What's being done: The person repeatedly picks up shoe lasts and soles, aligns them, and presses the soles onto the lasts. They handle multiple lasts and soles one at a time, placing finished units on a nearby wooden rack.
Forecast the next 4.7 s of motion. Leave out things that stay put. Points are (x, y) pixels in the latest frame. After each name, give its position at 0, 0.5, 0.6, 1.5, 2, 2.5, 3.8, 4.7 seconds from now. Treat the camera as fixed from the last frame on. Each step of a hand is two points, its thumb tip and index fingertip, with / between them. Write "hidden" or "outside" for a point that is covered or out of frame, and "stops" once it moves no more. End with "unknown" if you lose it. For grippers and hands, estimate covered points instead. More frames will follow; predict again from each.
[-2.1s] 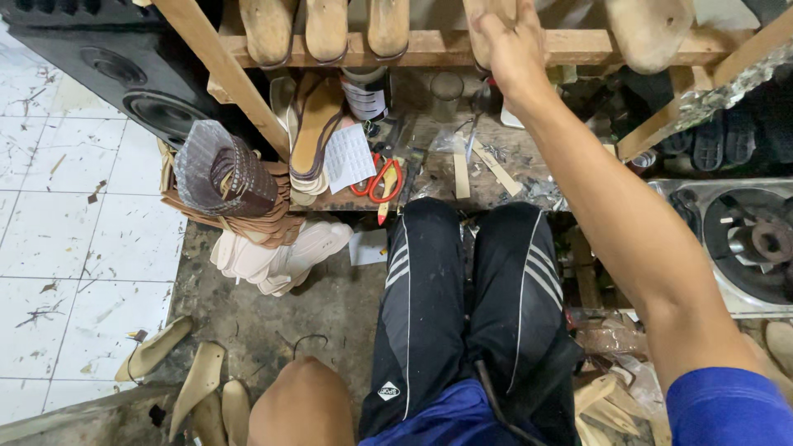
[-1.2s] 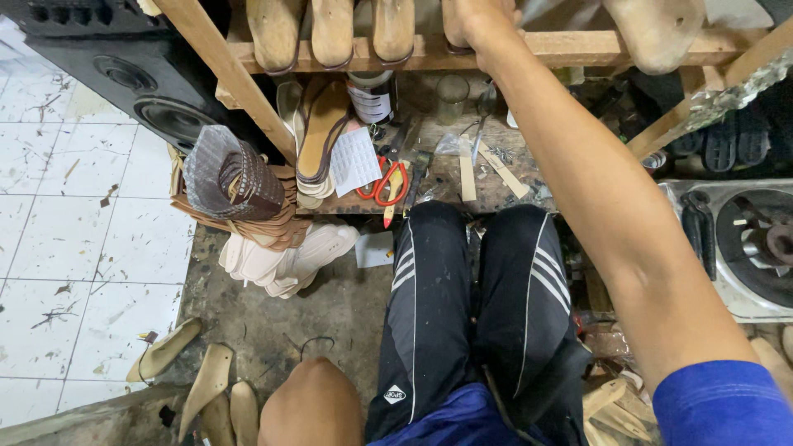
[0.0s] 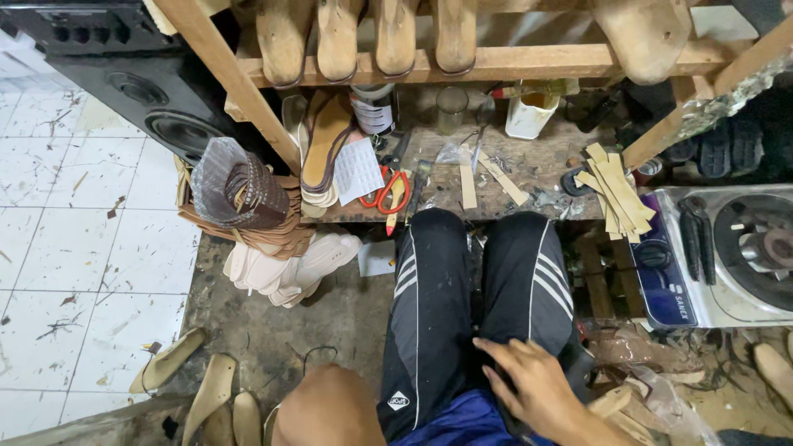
left hand: (364, 367)/(370, 361) (470, 250)/(476, 232) (451, 261)/(451, 234) (449, 277)/(442, 241) (457, 232)/(451, 213) stops
right hand: (484, 371)/(474, 338) (512, 426)/(498, 401) (512, 425)/(496, 396) (504, 321)/(530, 271) (505, 324)/(529, 272) (505, 326)/(530, 277) stops

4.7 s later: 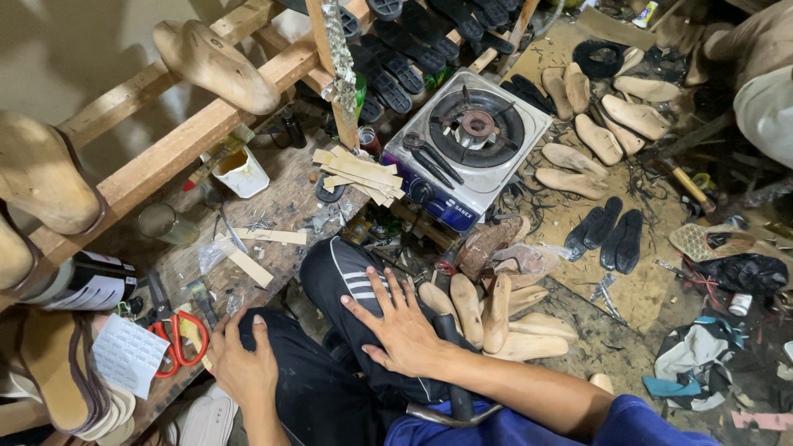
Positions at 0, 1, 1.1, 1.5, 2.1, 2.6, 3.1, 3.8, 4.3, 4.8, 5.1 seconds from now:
brown insole with tan underside: (56, 369) (56, 369) (56, 369) (56, 369) (56, 369) (29, 348) (2, 383) (360, 330) (300, 363) (303, 347) (279, 329)
left hand: (258, 319)/(241, 308) (259, 316)/(241, 308) (257, 314)/(239, 307) (255, 314)/(238, 305) (173, 345)/(154, 340) (76, 372)/(21, 381) (54, 414)/(30, 419) (366, 398)/(367, 348) (243, 388)/(295, 318) (239, 358)/(273, 303) (263, 347)/(216, 332)
right hand: (367, 348)/(344, 298) (366, 345)/(346, 294) (367, 344)/(346, 293) (360, 342)/(340, 290) (358, 341)/(338, 289) (356, 343)/(336, 291) (356, 343)/(337, 291) (366, 287)/(355, 280) (364, 408)/(355, 402) (365, 377)/(350, 384) (357, 378)/(335, 358)

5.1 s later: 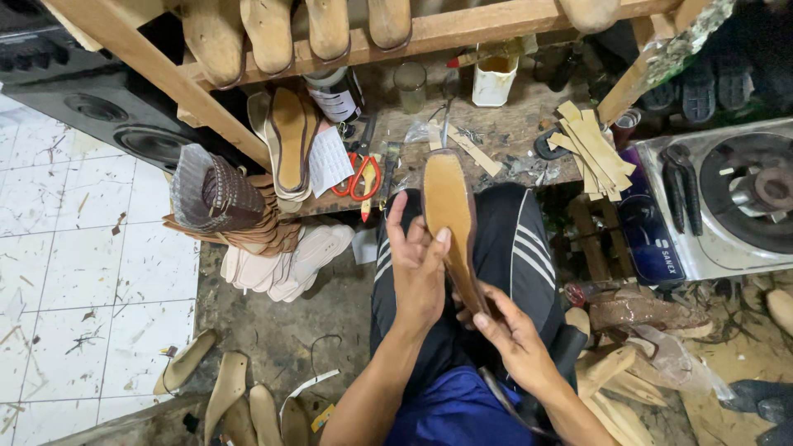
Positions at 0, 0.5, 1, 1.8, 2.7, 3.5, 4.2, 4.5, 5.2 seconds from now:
brown insole with tan underside: (454, 230) (453, 245) (446, 270) (429, 251) (431, 251) (489, 208) (490, 211) (483, 212) (428, 266)
left hand: (439, 233)/(411, 196) (410, 224)/(419, 212) (388, 208)/(413, 204) (376, 192)/(405, 184) (373, 189)/(406, 182) (206, 184)/(198, 178) (216, 182)/(208, 186) (321, 202)/(300, 176) (375, 220)/(395, 210)
right hand: (478, 317)/(467, 287) (495, 309)/(473, 303) (505, 316)/(478, 318) (482, 306)/(454, 304) (490, 296)/(452, 283) (516, 274)/(506, 239) (517, 275)/(507, 242) (506, 282)/(500, 245) (483, 315)/(469, 308)

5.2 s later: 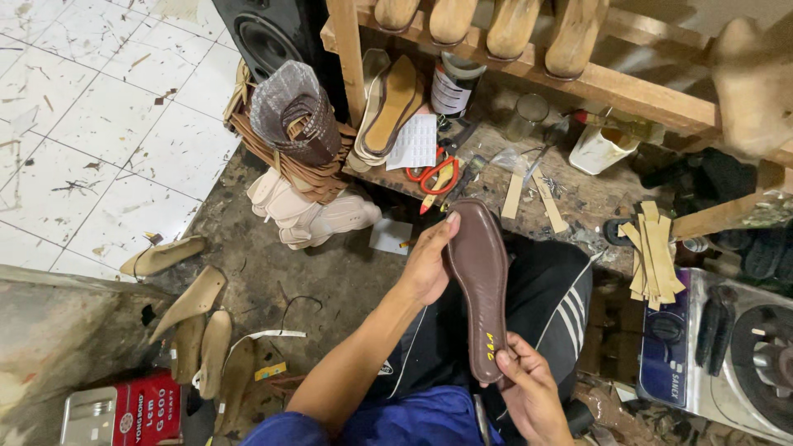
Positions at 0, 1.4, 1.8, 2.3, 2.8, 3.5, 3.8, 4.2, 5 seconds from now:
brown insole with tan underside: (481, 287) (584, 338) (534, 299) (497, 275) (520, 276) (535, 269) (502, 281) (478, 272) (490, 297)
left hand: (450, 222)/(470, 223) (528, 368)/(503, 347) (531, 349)/(526, 270) (474, 245)/(519, 231) (512, 269)/(514, 247) (509, 264)/(506, 221) (493, 255)/(504, 226) (451, 235)/(495, 228) (476, 252)/(523, 263)
right hand: (503, 356)/(491, 342) (620, 331)/(615, 330) (567, 345)/(552, 322) (491, 360)/(505, 322) (523, 354)/(501, 330) (517, 351)/(525, 312) (474, 379)/(514, 315) (524, 364)/(551, 331) (575, 390)/(596, 375)

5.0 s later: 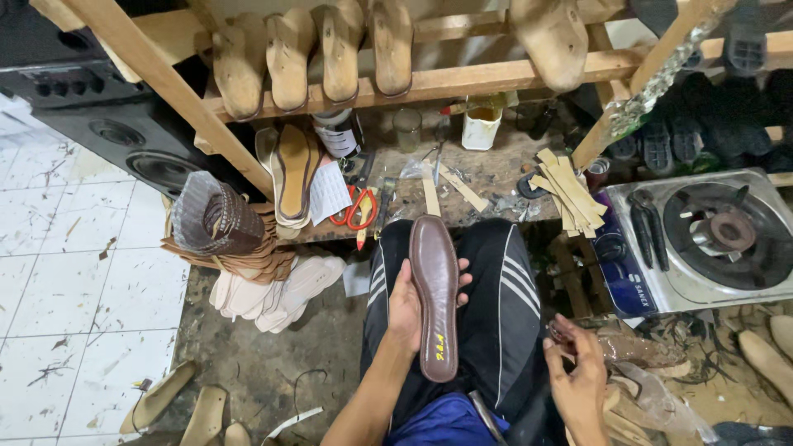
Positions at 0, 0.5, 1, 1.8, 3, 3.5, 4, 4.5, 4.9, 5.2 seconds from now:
brown insole with tan underside: (435, 295) (418, 301) (419, 303) (481, 313) (491, 293) (458, 293) (404, 259) (422, 271) (418, 280) (426, 271)
bare wooden shoe last: hidden hidden hidden outside outside (619, 368) (442, 295) (441, 301) (431, 288) (411, 254)
left hand: (405, 261)/(450, 252) (391, 267)/(431, 258) (392, 267)/(436, 261) (461, 281)/(506, 283) (496, 324)/(457, 257) (428, 267)/(463, 249) (401, 285)/(452, 251) (434, 309)/(458, 265) (414, 276)/(453, 252) (377, 215)/(424, 211)
right hand: (549, 341)/(559, 319) (508, 335)/(513, 312) (582, 349)/(586, 334) (559, 433)/(558, 428) outside (605, 416)/(595, 367) (450, 350)/(470, 303) (445, 364)/(467, 318) (456, 350)/(467, 298) (458, 327)/(458, 282)

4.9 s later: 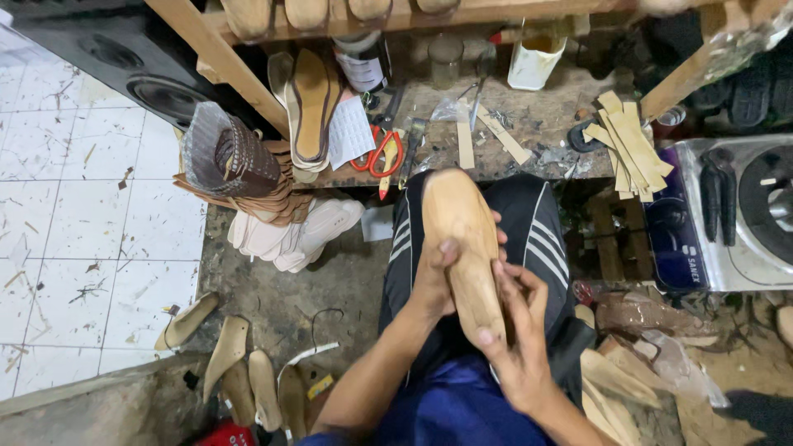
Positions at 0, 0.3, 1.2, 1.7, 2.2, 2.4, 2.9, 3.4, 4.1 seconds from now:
brown insole with tan underside: (449, 242) (458, 231) (483, 203) (495, 199) (483, 205) (496, 208) stops
bare wooden shoe last: (465, 254) (442, 211) (483, 216) (492, 211) (481, 219) (495, 222) (496, 223) (495, 223) (498, 216)
left hand: (446, 239)/(490, 211) (405, 163)/(459, 160) (511, 238)/(556, 199) (446, 181)/(438, 150) (454, 231)/(442, 191) (453, 233)/(443, 192) (455, 234)/(444, 193) stops
right hand: (486, 320)/(503, 266) (488, 294)/(491, 243) (554, 256)/(557, 219) (526, 247)/(478, 210) (535, 235)/(503, 208) (542, 122)/(538, 115) (524, 112)/(525, 107) (528, 112)/(530, 105) (462, 211)/(456, 195)

